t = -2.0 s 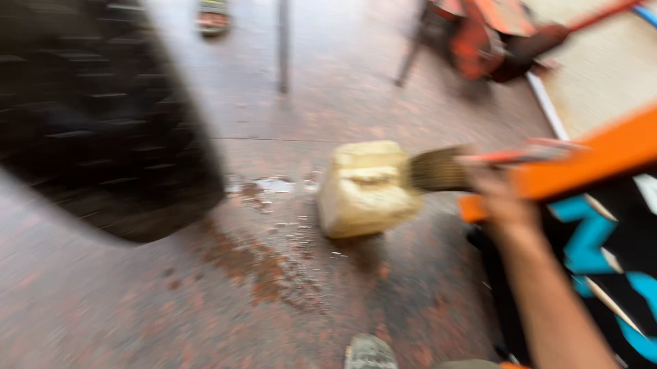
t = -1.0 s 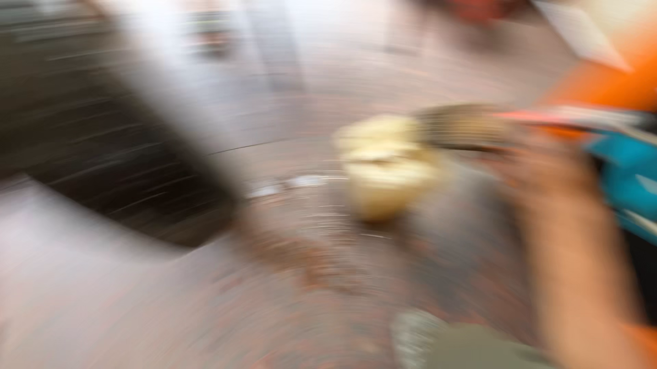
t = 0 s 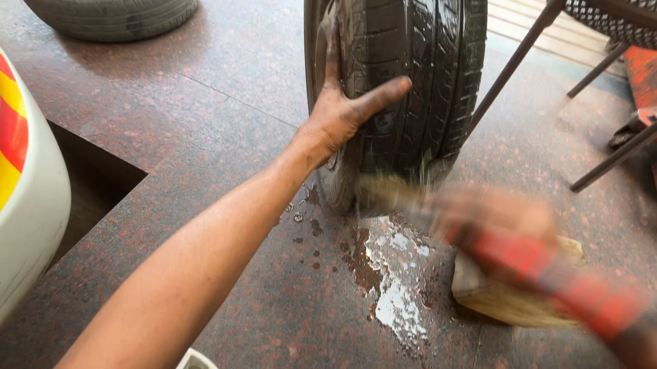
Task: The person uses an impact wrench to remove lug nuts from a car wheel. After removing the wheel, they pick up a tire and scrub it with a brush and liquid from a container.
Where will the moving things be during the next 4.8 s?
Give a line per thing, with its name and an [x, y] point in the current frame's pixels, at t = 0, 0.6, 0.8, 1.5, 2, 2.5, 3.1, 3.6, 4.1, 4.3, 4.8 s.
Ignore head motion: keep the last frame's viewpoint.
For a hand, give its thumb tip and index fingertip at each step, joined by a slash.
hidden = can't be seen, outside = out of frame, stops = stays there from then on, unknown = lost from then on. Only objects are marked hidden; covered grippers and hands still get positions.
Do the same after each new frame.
black car tire on steel rim: [400, 72] [394, 105] [391, 102] [380, 82] [378, 101] [386, 89] [387, 97] [426, 136] [396, 86] [395, 85] [391, 82]
wide paintbrush with red handle: [483, 244] [504, 223] [582, 119] [482, 219] [467, 136] [543, 156] [456, 187] [564, 115] [498, 266] [533, 206] [466, 263]
left hand: [394, 96]/[325, 28] [382, 74]/[336, 33] [379, 61]/[331, 20] [377, 86]/[303, 31] [368, 63]/[327, 31] [397, 108]/[322, 44] [398, 172]/[326, 105] [435, 39]/[366, 21] outside outside outside
right hand: [459, 221]/[426, 197] [464, 220]/[459, 192] [510, 164]/[514, 130] [454, 216]/[448, 188] [428, 128]/[432, 111] [547, 157]/[531, 137] [444, 198]/[454, 186] [604, 100]/[548, 86] [478, 256]/[458, 229] [489, 186]/[472, 177] [434, 241]/[421, 226]

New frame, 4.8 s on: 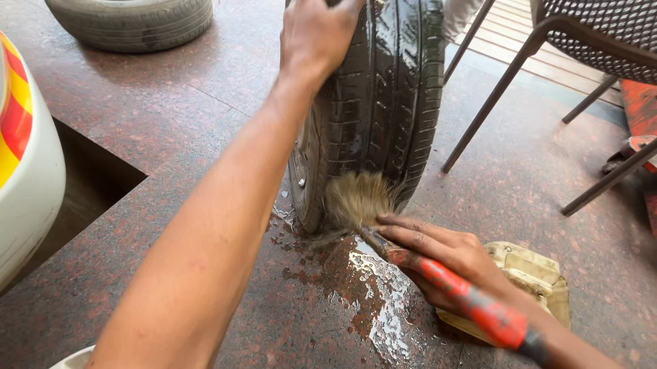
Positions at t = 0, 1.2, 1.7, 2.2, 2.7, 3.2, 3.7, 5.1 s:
black car tire on steel rim: [372, 97] [350, 115] [343, 114] [337, 114] [343, 97] [334, 99] [335, 110] [345, 101]
wide paintbrush with red handle: [426, 266] [459, 286] [622, 325] [582, 303] [564, 217] [415, 173] [418, 94] [414, 233]
left hand: [367, 1]/outside [355, 24]/[338, 13] unknown
right hand: [398, 245]/[386, 230] [441, 281]/[440, 264] [593, 315]/[600, 311] [564, 300]/[570, 290] [542, 225]/[539, 201] [403, 169]/[396, 155] [386, 111]/[396, 93] [418, 223]/[411, 206]

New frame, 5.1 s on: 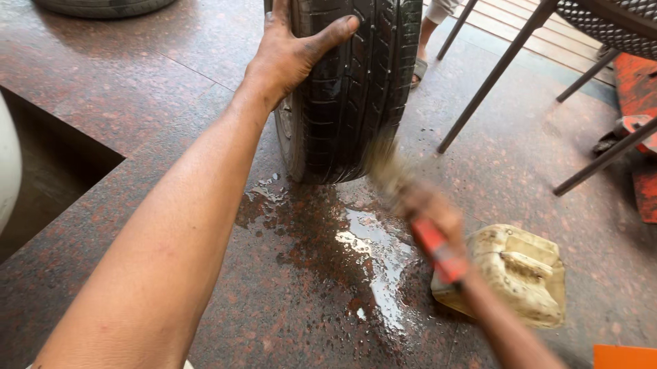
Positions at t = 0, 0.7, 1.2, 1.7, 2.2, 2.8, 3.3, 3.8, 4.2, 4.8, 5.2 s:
black car tire on steel rim: [347, 72] [339, 80] [331, 105] [336, 92] [334, 67] [329, 89] [332, 88] [340, 84] [335, 89] [327, 70] [328, 75]
wide paintbrush with red handle: [416, 215] [430, 123] [422, 159] [547, 14] [463, 107] [477, 148] [424, 252] [359, 260] [425, 145] [450, 155] [429, 142]
left hand: [351, 34]/outside [344, 143]/[274, 71] [326, 180]/[253, 112] outside outside [367, 25]/outside outside outside/[316, 5] [327, 8]/[317, 0] [346, 12]/outside [337, 31]/outside
right hand: [421, 205]/[413, 188] [446, 125]/[418, 110] [447, 145]/[423, 128] [521, 68]/[501, 33] [411, 114]/[403, 116] [451, 171]/[441, 142] [399, 235]/[394, 213] [358, 250]/[348, 229] [376, 166]/[370, 146] [429, 170]/[441, 152] [393, 152]/[400, 147]

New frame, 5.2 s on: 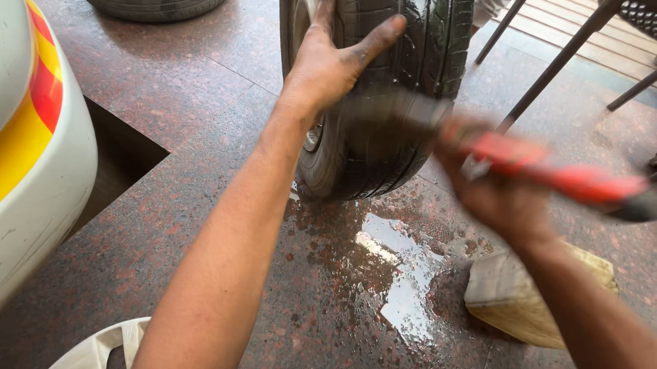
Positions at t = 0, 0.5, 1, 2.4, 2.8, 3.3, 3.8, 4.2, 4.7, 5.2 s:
black car tire on steel rim: [378, 77] [379, 89] [377, 85] [374, 96] [375, 80] [377, 74] [380, 79] [369, 90] [360, 95] [353, 99]
wide paintbrush with red handle: [483, 147] [513, 150] [458, 240] [526, 183] [526, 77] [474, 199] [399, 258] [435, 220] outside [599, 309]
left hand: [394, 33]/outside [376, 18]/[366, 13] [392, 48]/outside outside outside outside outside [377, 26]/outside unknown
right hand: [443, 156]/[450, 151] [482, 162]/[481, 136] [458, 230]/[455, 224] [473, 219]/[483, 172] [494, 110]/[496, 99] [429, 185]/[427, 175] [395, 249]/[385, 235] [419, 229]/[412, 210] outside [571, 324]/[585, 325]

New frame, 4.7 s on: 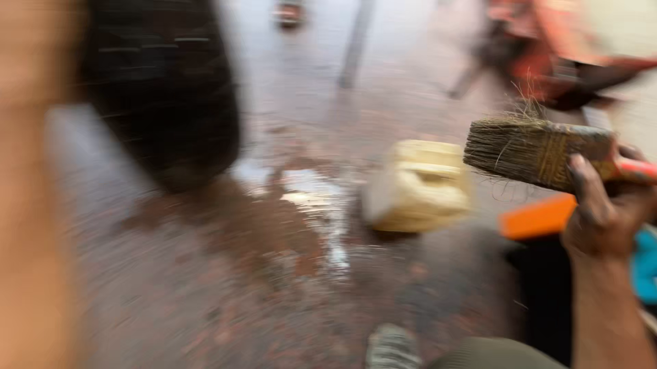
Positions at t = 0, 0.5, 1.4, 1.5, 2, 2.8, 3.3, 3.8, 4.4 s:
black car tire on steel rim: [139, 42] [144, 50] [106, 7] outside [87, 3] [118, 40] [96, 31] [118, 36] [70, 23]
wide paintbrush with red handle: [585, 162] [466, 178] outside outside [255, 166] [294, 105] [283, 81] [275, 115] [322, 121]
right hand: [568, 160]/[581, 168] [451, 199]/[461, 195] outside outside [228, 143]/[214, 139] [264, 106]/[253, 96] [283, 103]/[262, 71] [284, 123]/[263, 111] [307, 99]/[296, 79]

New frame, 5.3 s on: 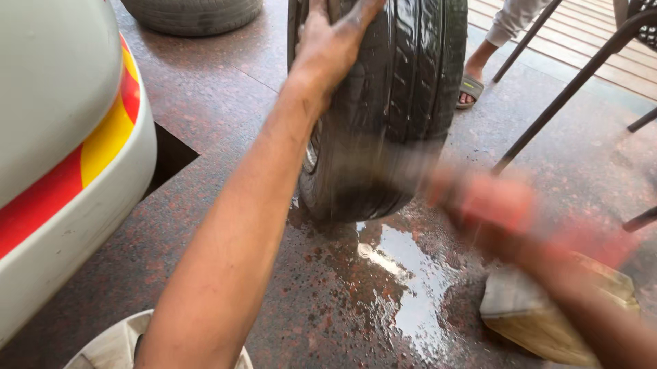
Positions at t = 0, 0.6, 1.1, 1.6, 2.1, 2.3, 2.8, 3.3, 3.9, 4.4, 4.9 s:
black car tire on steel rim: [378, 97] [378, 104] [368, 92] [368, 97] [368, 87] [367, 86] [378, 97] [409, 146] [388, 107] [387, 103] [381, 129]
wide paintbrush with red handle: [467, 195] [482, 178] [408, 241] [421, 230] [417, 218] [478, 213] [465, 153] [579, 88] [497, 222] [421, 290] [460, 293]
left hand: outside [389, 31]/[329, 4] [394, 70]/[325, 24] [378, 39]/[345, 30] [372, 22]/[346, 9] [383, 49]/[328, 3] [403, 194]/[332, 127] [410, 38]/[338, 26] outside [408, 26]/outside [380, 24]/[362, 29]
right hand: [430, 202]/[419, 182] [431, 192]/[427, 175] [405, 234]/[387, 217] [408, 225]/[401, 208] [424, 212]/[417, 185] [454, 205]/[454, 185] [425, 150]/[413, 138] [559, 104]/[525, 83] [446, 216]/[455, 203] [419, 285]/[399, 257] [442, 273]/[429, 251]

